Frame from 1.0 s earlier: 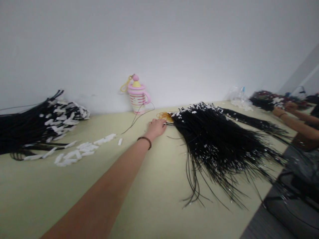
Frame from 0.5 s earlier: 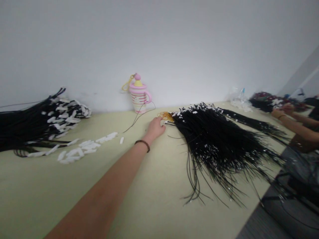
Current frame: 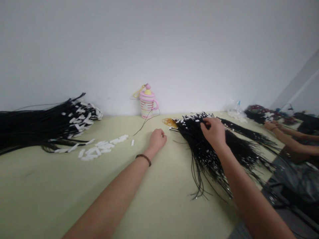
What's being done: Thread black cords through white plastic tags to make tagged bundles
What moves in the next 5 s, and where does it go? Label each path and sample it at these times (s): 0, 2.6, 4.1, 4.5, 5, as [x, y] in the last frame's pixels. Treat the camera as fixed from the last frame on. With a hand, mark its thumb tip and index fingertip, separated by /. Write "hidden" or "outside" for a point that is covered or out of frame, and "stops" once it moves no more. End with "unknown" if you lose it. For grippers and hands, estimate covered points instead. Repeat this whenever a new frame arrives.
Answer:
white plastic tag: [133, 142] [133, 142] [136, 180] [137, 172] [137, 169]
small bundle of black cords: hidden [114, 227] outside [123, 238] [122, 236]
left hand: [166, 135]/[164, 133] [98, 184]/[107, 181] [123, 185]/[125, 193] [125, 178]/[127, 184] [124, 176]/[124, 184]

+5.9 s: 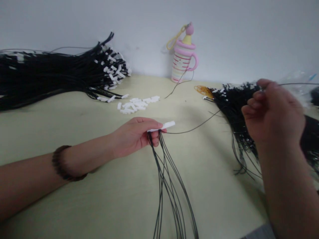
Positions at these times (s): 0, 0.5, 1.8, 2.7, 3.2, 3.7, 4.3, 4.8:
white plastic tag: [168, 124] [167, 121] [166, 121] [165, 118] [165, 119] [165, 118] [165, 119] [167, 123]
right hand: [267, 86]/[259, 87] [180, 145]/[194, 155] [178, 144]/[192, 156] [182, 138]/[185, 154] [180, 139]/[183, 156] [177, 140]/[180, 156] [177, 141]/[181, 158] [179, 139]/[180, 150]

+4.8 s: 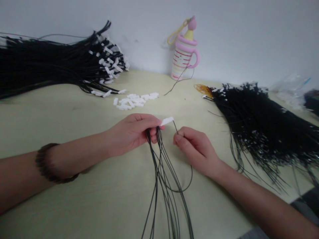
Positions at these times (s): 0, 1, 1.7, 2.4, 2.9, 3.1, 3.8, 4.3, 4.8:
white plastic tag: [167, 121] [171, 127] [171, 129] [165, 109] [169, 126] [169, 124] [166, 123] [163, 120] [162, 118]
small bundle of black cords: [165, 179] [170, 182] [169, 183] [158, 171] [162, 181] [165, 181] [164, 183] [164, 180] [164, 178]
left hand: [162, 122]/[163, 130] [166, 127]/[165, 136] [166, 129]/[166, 137] [160, 110]/[152, 122] [165, 126]/[160, 136] [164, 124]/[160, 134] [162, 123]/[162, 131] [160, 121]/[159, 127] [159, 120]/[156, 127]
right hand: [178, 138]/[179, 149] [178, 135]/[173, 141] [177, 136]/[173, 140] [174, 142]/[169, 143] [185, 131]/[177, 112] [169, 141]/[168, 142] [202, 144]/[191, 133] [247, 97]/[243, 102] [184, 142]/[191, 152]

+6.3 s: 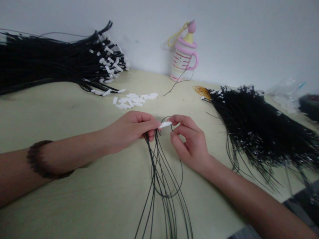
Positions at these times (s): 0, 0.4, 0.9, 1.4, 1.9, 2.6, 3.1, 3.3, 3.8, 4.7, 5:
white plastic tag: [165, 124] [164, 107] [163, 127] [164, 125] [162, 122] [161, 119] [159, 116] [159, 116] [158, 116] [159, 114] [163, 122]
small bundle of black cords: [162, 179] [157, 170] [156, 181] [160, 180] [162, 179] [163, 175] [162, 174] [162, 174] [161, 173] [161, 173] [164, 178]
left hand: [162, 125]/[158, 134] [158, 110]/[153, 121] [160, 128]/[154, 138] [161, 125]/[154, 137] [159, 122]/[154, 133] [158, 119]/[154, 128] [157, 118]/[151, 126] [156, 118]/[152, 125] [157, 116]/[152, 123] [156, 116]/[153, 122] [159, 122]/[154, 131]
right hand: [174, 134]/[171, 141] [173, 135]/[168, 134] [184, 123]/[182, 113] [160, 142]/[160, 149] [164, 147]/[165, 141] [221, 103]/[220, 95] [176, 143]/[180, 153] [175, 143]/[179, 153] [175, 138]/[176, 149] [173, 136]/[172, 148] [172, 137]/[172, 140]

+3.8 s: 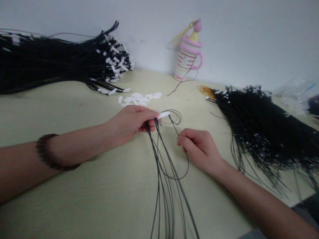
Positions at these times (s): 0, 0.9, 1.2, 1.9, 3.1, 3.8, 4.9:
white plastic tag: [163, 115] [164, 114] [168, 121] [169, 121] [169, 125] [167, 119] [164, 113]
small bundle of black cords: [166, 173] [166, 172] [169, 177] [169, 178] [169, 180] [169, 176] [171, 173]
left hand: [162, 116]/[157, 122] [161, 115]/[158, 122] [164, 121]/[159, 130] [164, 121]/[161, 131] [165, 125]/[160, 136] [164, 120]/[159, 129] [161, 115]/[160, 119]
right hand: [180, 138]/[180, 149] [178, 136]/[177, 148] [177, 137]/[176, 139] [177, 134]/[173, 135] [165, 144]/[164, 150] [291, 89]/[262, 94] [186, 139]/[188, 148]

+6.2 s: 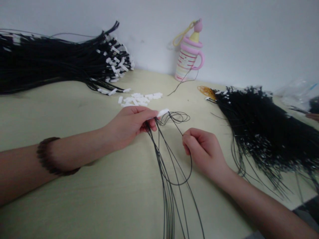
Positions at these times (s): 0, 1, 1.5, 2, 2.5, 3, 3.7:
white plastic tag: [163, 112] [163, 114] [172, 128] [173, 130] [163, 92] [169, 126] [170, 122]
small bundle of black cords: [170, 173] [171, 174] [173, 182] [174, 183] [152, 162] [159, 176] [166, 177]
left hand: [160, 113]/[159, 120] [160, 114]/[157, 126] [168, 127]/[163, 138] [169, 130]/[165, 141] [161, 93]/[152, 106] [167, 126]/[159, 138] [166, 122]/[161, 134]
right hand: [186, 138]/[188, 150] [187, 136]/[189, 149] [180, 141]/[180, 144] [179, 139]/[175, 144] [181, 138]/[177, 140] [202, 116]/[199, 116] [165, 140]/[164, 150]

